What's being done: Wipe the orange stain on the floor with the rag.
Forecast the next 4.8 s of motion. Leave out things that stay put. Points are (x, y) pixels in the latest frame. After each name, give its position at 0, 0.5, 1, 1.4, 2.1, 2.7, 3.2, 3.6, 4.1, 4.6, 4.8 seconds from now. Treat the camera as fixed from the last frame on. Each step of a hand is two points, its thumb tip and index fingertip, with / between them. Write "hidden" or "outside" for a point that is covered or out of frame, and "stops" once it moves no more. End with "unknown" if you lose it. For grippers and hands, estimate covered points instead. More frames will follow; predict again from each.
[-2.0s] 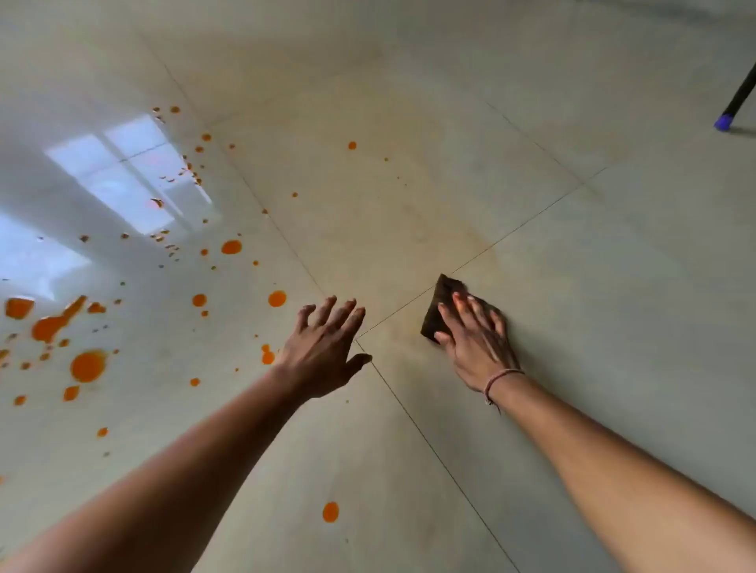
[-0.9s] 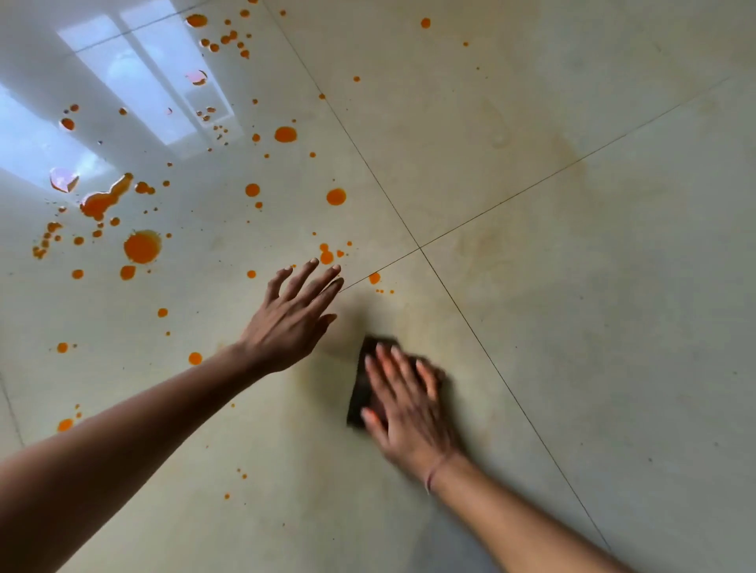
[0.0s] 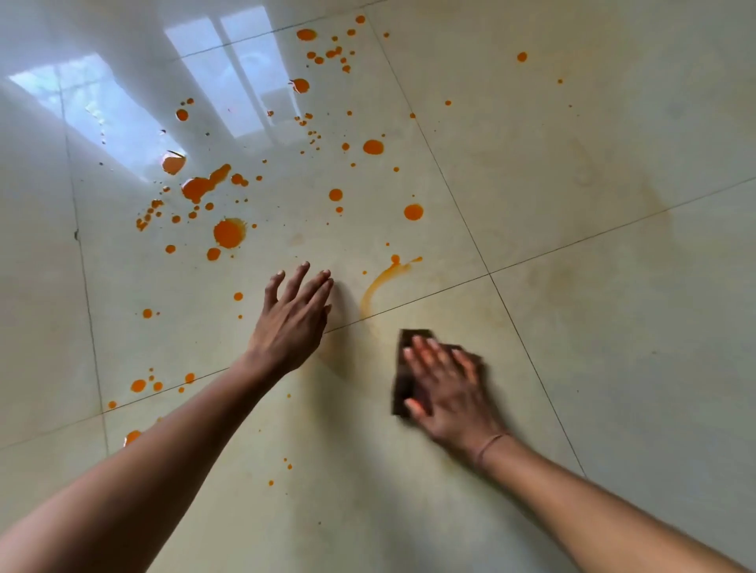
dark brown rag: (428, 371) (401, 283) (333, 301) (355, 358) (439, 297) (389, 269) (400, 281) (326, 298) (255, 400) (266, 340) (233, 394)
left hand: (325, 309)/(323, 281) (305, 318)/(286, 287) (280, 315)/(287, 281) (274, 316)/(285, 278) (361, 268)/(346, 236) (346, 272)/(343, 241) (296, 297)/(297, 268) (227, 360)/(217, 332) (167, 396)/(187, 347) (165, 404)/(185, 354) (149, 398)/(165, 358)
right hand: (407, 399)/(410, 346) (378, 302)/(392, 262) (319, 324)/(318, 281) (346, 390)/(331, 342) (424, 320)/(428, 276) (373, 298)/(372, 257) (386, 312)/(385, 266) (314, 333)/(313, 289) (259, 441)/(239, 394) (264, 376)/(249, 331) (239, 435)/(216, 392)

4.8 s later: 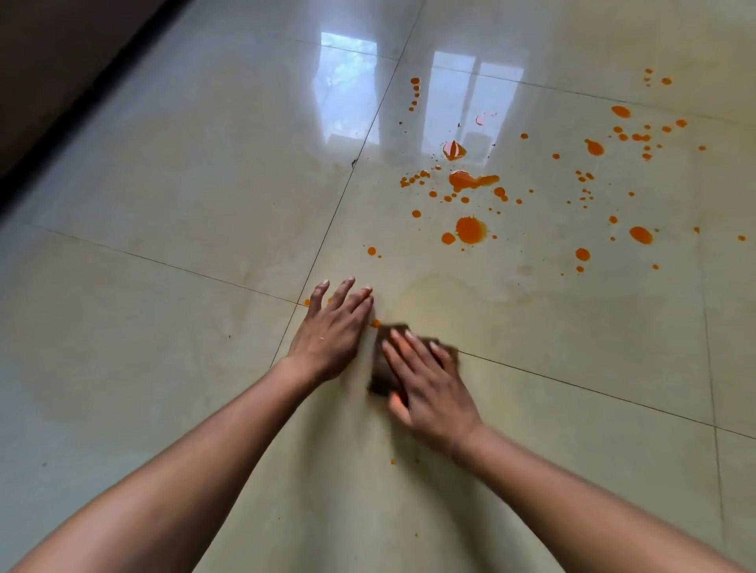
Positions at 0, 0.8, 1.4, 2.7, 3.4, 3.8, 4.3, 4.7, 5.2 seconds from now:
dark brown rag: (405, 362) (365, 360) (305, 396) (403, 443) (377, 346) (373, 240) (351, 263) (376, 282) (345, 269)
left hand: (352, 319)/(366, 295) (253, 337)/(252, 307) (251, 342)/(255, 314) (338, 358)/(325, 320) (321, 265)/(311, 245) (319, 268)/(312, 245) (313, 269)/(308, 242) (315, 268)/(310, 247) (296, 265)/(311, 233)
right hand: (393, 400)/(388, 349) (356, 398)/(349, 348) (296, 443)/(282, 390) (390, 487)/(385, 422) (366, 381)/(360, 330) (357, 262)/(364, 226) (343, 294)/(330, 261) (380, 309)/(358, 275) (339, 298)/(324, 265)

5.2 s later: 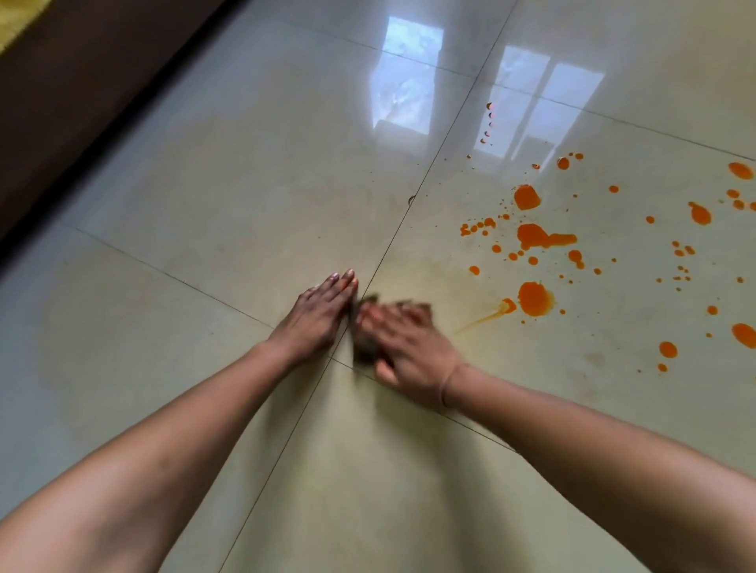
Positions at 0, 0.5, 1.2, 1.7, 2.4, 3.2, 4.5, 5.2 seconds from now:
dark brown rag: (387, 328) (403, 288) (525, 293) (523, 356) (488, 346) (474, 248) (430, 175) (421, 118)
left hand: (335, 312)/(354, 277) (330, 305)/(355, 273) (441, 370)/(432, 276) (442, 375)/(431, 276) (442, 354)/(430, 262) (411, 214)/(439, 135) (402, 161)/(425, 97) (366, 146)/(382, 89)
right hand: (377, 363)/(364, 318) (386, 318)/(383, 274) (510, 322)/(509, 274) (523, 405)/(501, 348) (491, 395)/(466, 346) (469, 279)/(456, 240) (410, 198)/(411, 165) (404, 133)/(409, 114)

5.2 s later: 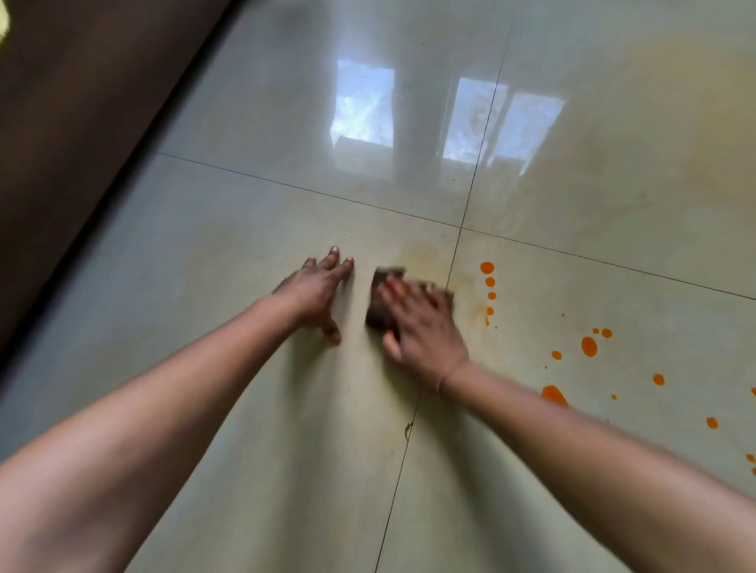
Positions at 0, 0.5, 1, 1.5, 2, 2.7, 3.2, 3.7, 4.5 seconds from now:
dark brown rag: (403, 302) (386, 390) (506, 300) (488, 360) (520, 240) (520, 223) (534, 317) (549, 380) (600, 527)
left hand: (338, 341)/(347, 254) (328, 345)/(345, 256) (420, 359)/(429, 256) (421, 361)/(428, 256) (422, 363)/(419, 251) (424, 363)/(415, 248) (420, 356)/(425, 252) (496, 401)/(518, 293) (523, 435)/(560, 328)
right hand: (386, 334)/(386, 289) (389, 438)/(368, 380) (482, 329)/(492, 286) (479, 406)/(463, 348) (492, 258)/(505, 224) (492, 238)/(508, 207) (510, 346)/(511, 299) (524, 406)/(531, 356) (561, 564)/(574, 488)

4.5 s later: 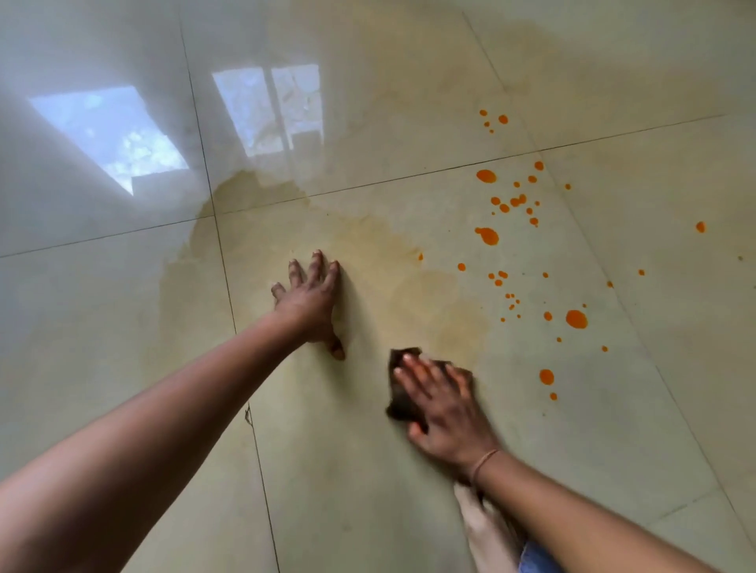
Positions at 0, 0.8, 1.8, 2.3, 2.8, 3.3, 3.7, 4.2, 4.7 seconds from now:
dark brown rag: (423, 385) (444, 306) (505, 364) (529, 339) (492, 399) (522, 362) (537, 370) (524, 357) (566, 313)
left hand: (343, 356)/(333, 258) (345, 357)/(342, 256) (444, 366)/(459, 273) (445, 370)/(462, 275) (433, 362)/(461, 274) (424, 353)/(461, 275) (465, 369)/(464, 272) (466, 369)/(465, 272) (460, 372)/(466, 272)
right hand: (410, 429)/(397, 371) (426, 336)/(423, 290) (484, 396)/(484, 345) (503, 358)/(518, 323) (466, 430)/(473, 375) (491, 384)/(510, 347) (514, 389)/(530, 352) (503, 383)/(508, 339) (539, 325)/(554, 296)

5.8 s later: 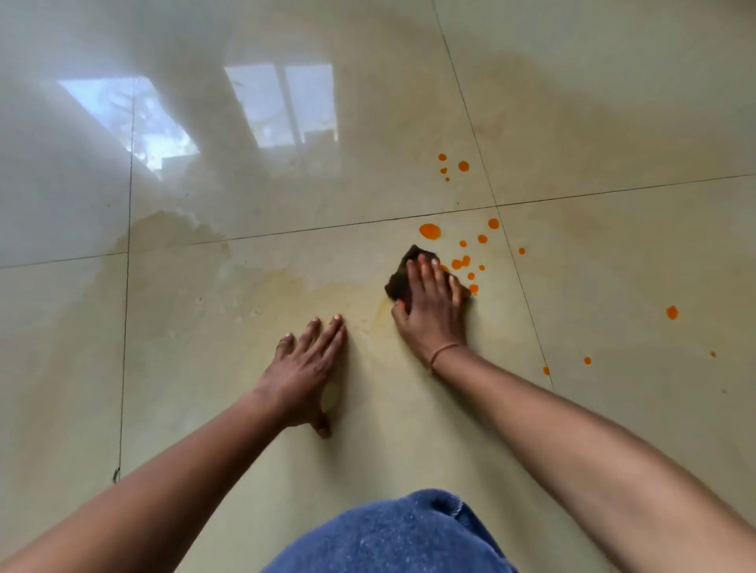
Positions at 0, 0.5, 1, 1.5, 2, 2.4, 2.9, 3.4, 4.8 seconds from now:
dark brown rag: (423, 280) (382, 353) (402, 277) (296, 340) (366, 332) (405, 310) (329, 429) (462, 312) (444, 308)
left hand: (334, 432)/(340, 319) (324, 385)/(321, 287) (308, 304)/(339, 246) (258, 259)/(298, 236) (283, 266)/(301, 236) (333, 270)/(340, 242) (345, 296)/(338, 256) (390, 281)/(372, 233) (374, 289)/(378, 206)
right hand: (400, 306)/(411, 268) (378, 390)/(366, 347) (379, 302)/(387, 266) (286, 377)/(279, 334) (356, 369)/(347, 321) (385, 337)/(387, 296) (324, 466)/(302, 418) (441, 340)/(443, 296) (425, 336)/(428, 292)

